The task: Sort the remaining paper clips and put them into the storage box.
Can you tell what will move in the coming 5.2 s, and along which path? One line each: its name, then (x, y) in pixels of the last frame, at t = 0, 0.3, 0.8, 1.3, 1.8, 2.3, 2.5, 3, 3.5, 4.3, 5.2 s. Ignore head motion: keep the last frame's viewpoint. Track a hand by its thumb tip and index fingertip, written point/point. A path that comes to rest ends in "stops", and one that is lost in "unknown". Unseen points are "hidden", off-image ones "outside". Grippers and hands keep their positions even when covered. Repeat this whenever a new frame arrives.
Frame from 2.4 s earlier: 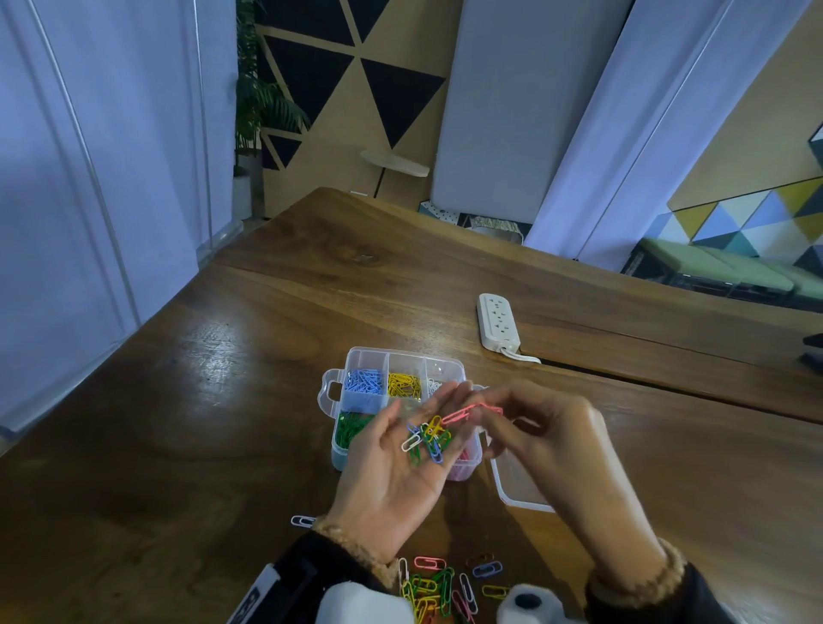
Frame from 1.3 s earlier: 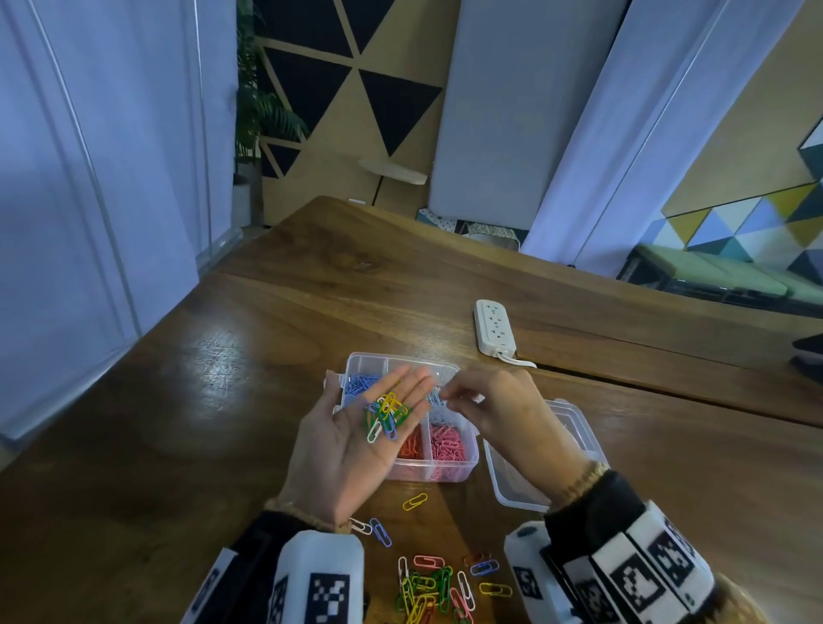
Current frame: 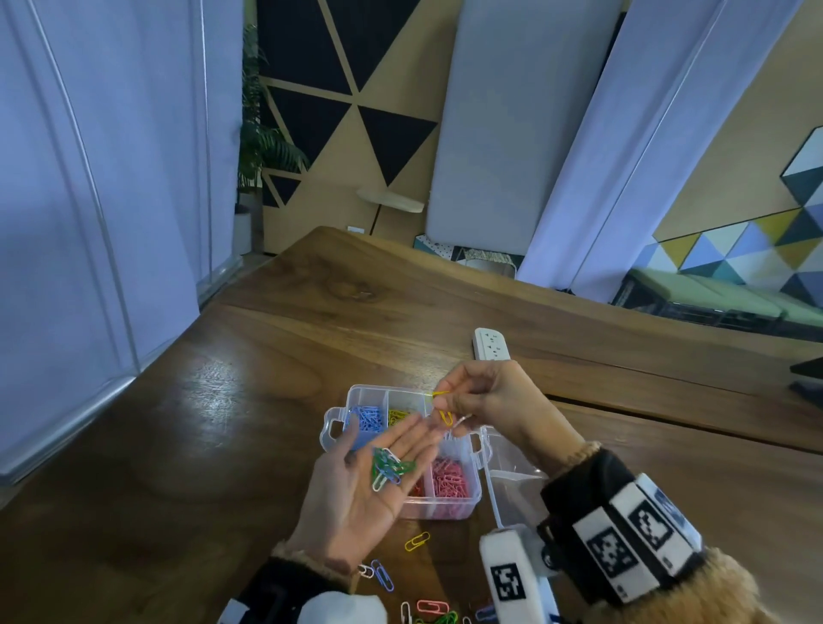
small bunch of mixed paper clips: (388, 468) (333, 448) (357, 447) (379, 452) (394, 458) (396, 459) (398, 461) (414, 476) (419, 493) (379, 456) (339, 442)
yellow paper clips: (444, 409) (418, 394) hidden hidden hidden hidden hidden hidden hidden hidden hidden
few green paper clips: (390, 468) (333, 446) (357, 445) (380, 449) (395, 453) (404, 448) (401, 444) (402, 428) (416, 471) (418, 392) hidden
white paper clips: hidden hidden hidden hidden hidden hidden hidden hidden hidden (383, 446) (342, 431)
left hand: (359, 414)/(419, 426) (297, 399)/(363, 394) (297, 401)/(371, 406) (326, 407)/(398, 413) (333, 401)/(416, 405) (337, 407)/(418, 410) (338, 404)/(422, 404) (366, 407)/(443, 428) (372, 403)/(439, 419) (320, 389)/(398, 404) (280, 390)/(366, 394)
right hand: (434, 406)/(437, 400) (419, 396)/(420, 400) (420, 406)/(405, 406) (392, 455)/(394, 447) (405, 435)/(400, 437) (404, 429)/(409, 435) (398, 450)/(404, 438) (411, 432)/(392, 423) (418, 469)/(398, 459) (412, 408)/(424, 412) (358, 416)/(355, 409)

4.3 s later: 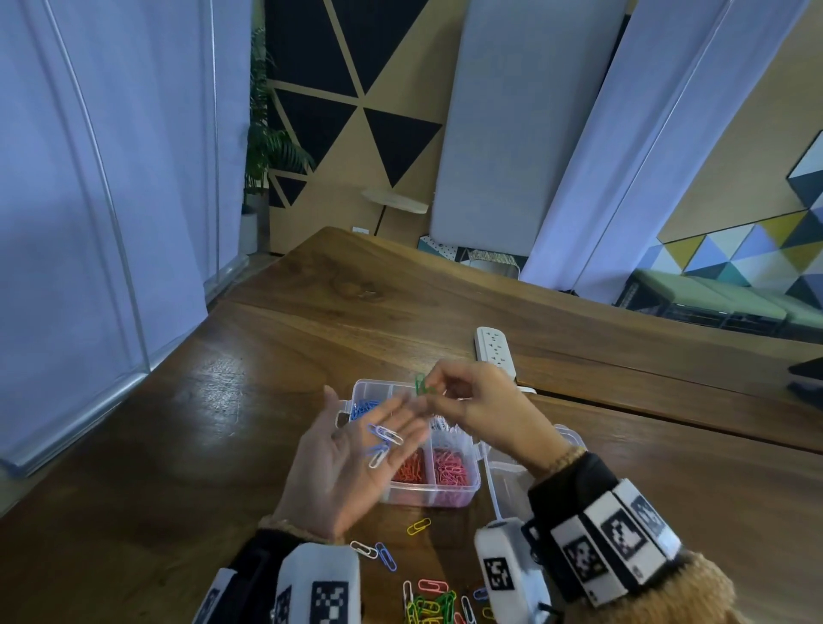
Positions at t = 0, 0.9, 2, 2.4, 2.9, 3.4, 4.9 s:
small bunch of mixed paper clips: (383, 445) (345, 432) (396, 470) (375, 450) hidden hidden hidden
pile of mixed colored paper clips: (436, 603) (436, 603) (436, 603) (436, 603) (436, 603) (436, 603) (418, 612)
white paper clips: (387, 436) (348, 421) (400, 473) (454, 391) hidden hidden hidden
left hand: (328, 381)/(401, 397) (290, 382)/(371, 387) (405, 414)/(409, 419) (378, 419)/(408, 405) (365, 352)/(371, 365) (380, 372)/(387, 365) outside/(417, 555)
right hand: (414, 399)/(425, 403) (364, 407)/(361, 400) (404, 468)/(388, 471) (455, 393)/(455, 393) (461, 399)/(453, 404) (489, 437)/(478, 435) outside/(419, 555)

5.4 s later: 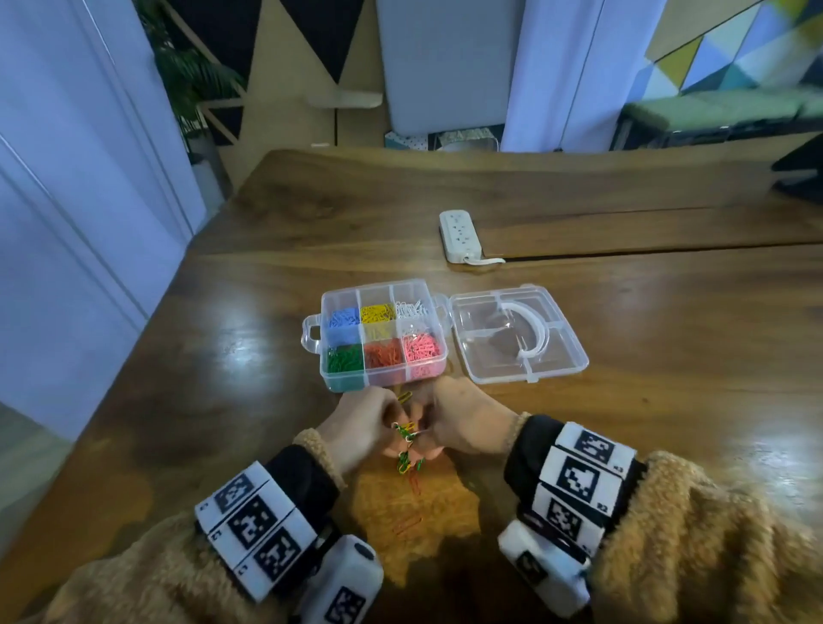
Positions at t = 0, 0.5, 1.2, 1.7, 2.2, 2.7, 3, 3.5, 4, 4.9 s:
pile of mixed colored paper clips: (408, 444) (422, 376) (408, 381) (406, 378) (399, 367) (396, 372) (395, 364) (403, 378) stops
bunch of green paper clips: hidden hidden (413, 382) (412, 381) (408, 367) (403, 371) (401, 364) (420, 369) (421, 360) (426, 352)
left hand: (400, 443)/(402, 427) (419, 382)/(439, 360) (411, 349)/(435, 346) (399, 341)/(440, 340) (393, 335)/(432, 335) (392, 341)/(431, 335) (412, 325)/(441, 332) (402, 342)/(445, 342) (405, 325)/(452, 338) (405, 346)/(434, 337)
right hand: (417, 444)/(413, 427) (416, 368)/(425, 359) (420, 357)/(402, 341) (418, 353)/(406, 340) (432, 345)/(420, 336) (404, 370)/(410, 360) (418, 356)/(424, 348) (421, 368)/(412, 350) (423, 354)/(416, 342) (420, 357)/(415, 354)

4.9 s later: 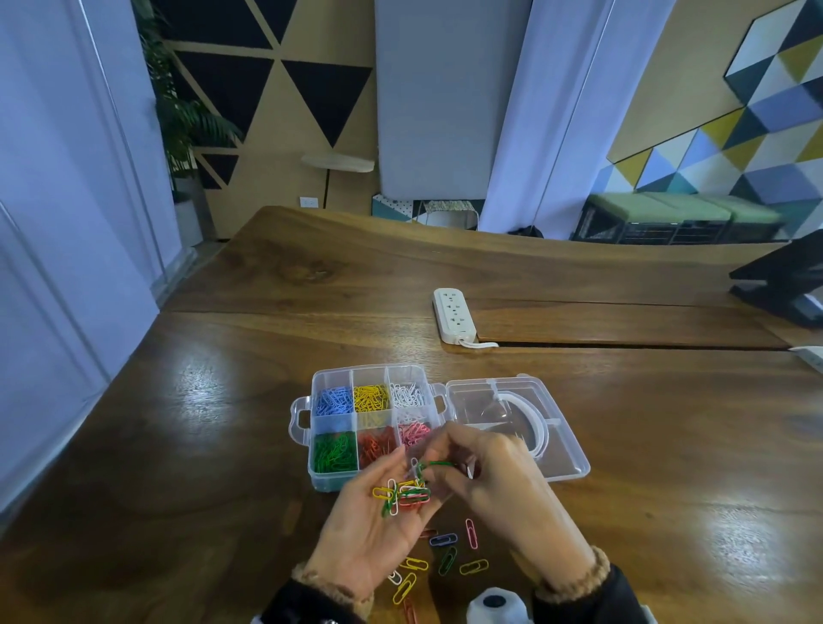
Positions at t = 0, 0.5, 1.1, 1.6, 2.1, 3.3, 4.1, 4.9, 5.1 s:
pile of mixed colored paper clips: (401, 494) (402, 495) (401, 495) (401, 495) (402, 498) (388, 496) (389, 514) (398, 517) (406, 501)
bunch of green paper clips: (436, 466) (424, 487) (427, 477) (417, 472) (433, 460) (411, 482) (410, 501) (410, 482) (429, 461)
left hand: (410, 453)/(443, 447) (398, 441)/(446, 448) (393, 435)/(447, 448) (394, 433)/(442, 445) (440, 495)/(454, 445) (393, 438)/(430, 436) (366, 426)/(452, 450) (377, 428)/(439, 449) (408, 451)/(450, 447)
right hand: (427, 469)/(426, 470) (424, 486)/(413, 478) (425, 481)/(425, 472) (431, 466)/(397, 459) (444, 473)/(422, 456) (416, 489)/(391, 483) (403, 510)/(386, 497) (413, 483)/(405, 479) (421, 466)/(429, 459)

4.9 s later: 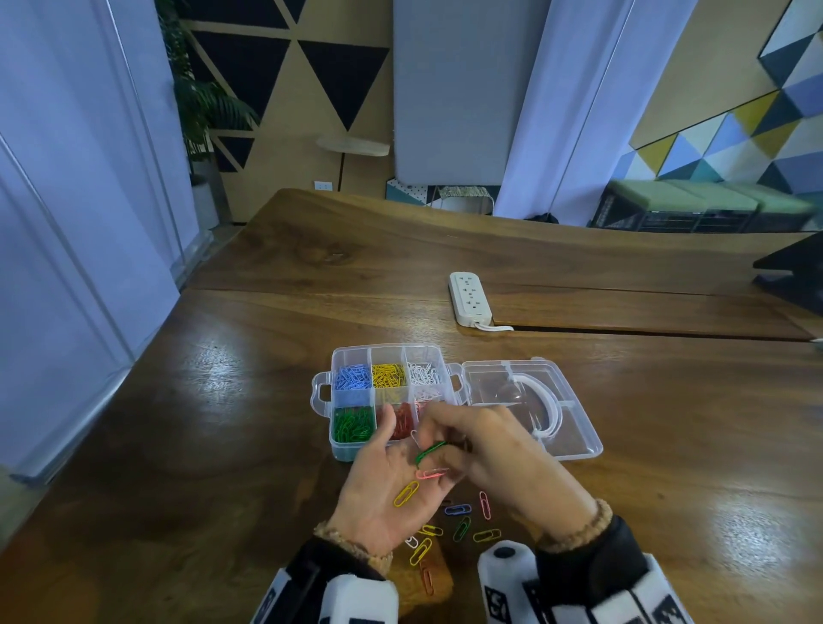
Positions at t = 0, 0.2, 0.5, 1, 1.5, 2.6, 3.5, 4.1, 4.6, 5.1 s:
pile of mixed colored paper clips: (417, 484) (425, 470) (420, 462) (268, 429) (301, 411) (399, 451) (394, 470) (340, 422) (374, 439) (377, 441)
bunch of green paper clips: (430, 452) (448, 431) (449, 413) (367, 379) hidden hidden hidden hidden hidden hidden
pink paper clips: (431, 475) (431, 474) (424, 468) (275, 431) (307, 414) (406, 450) (404, 445) hidden hidden hidden
white paper clips: hidden (425, 453) (422, 449) (264, 421) (297, 403) (403, 434) (399, 467) (345, 405) (383, 419) (389, 410)
left hand: (397, 401)/(458, 421) (427, 423)/(467, 420) (440, 425)/(463, 425) (272, 399)/(303, 372) (279, 376)/(330, 373) (376, 396)/(442, 398) (386, 398)/(443, 414) (322, 380)/(371, 374) (340, 386)/(405, 383) (357, 386)/(418, 395)
right hand: (432, 453)/(425, 448) (440, 436)/(448, 430) (448, 412)/(449, 408) (362, 387)/(368, 386) (378, 367)/(370, 374) (412, 451)/(413, 433) (410, 450)/(399, 443) (439, 387)/(433, 387) (393, 407)/(381, 397) (402, 403)/(400, 401)

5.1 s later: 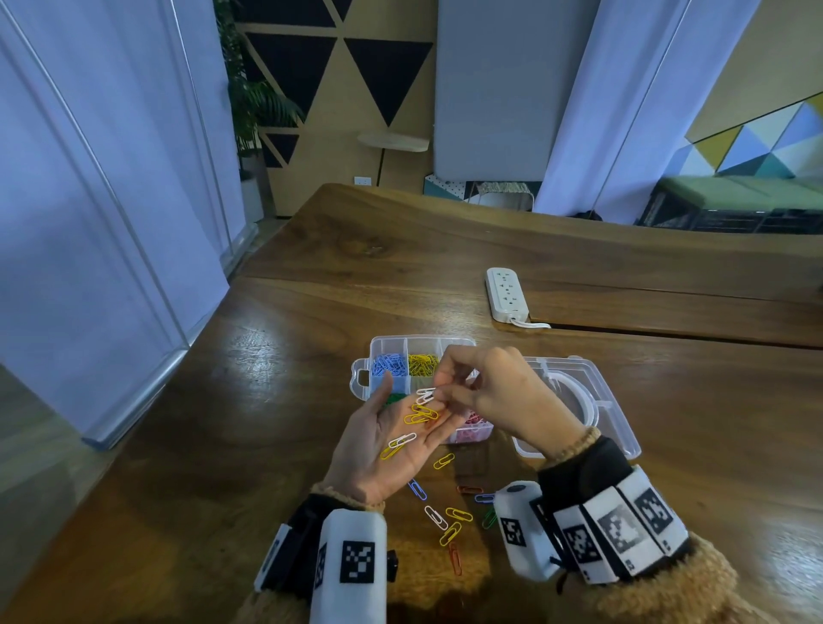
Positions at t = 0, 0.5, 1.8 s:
pile of mixed colored paper clips: (413, 425) (395, 445) hidden
white paper clips: (426, 396) (400, 437) (468, 355)
right hand: (438, 391)/(436, 388) (411, 439)/(413, 433) (476, 352)/(472, 348)

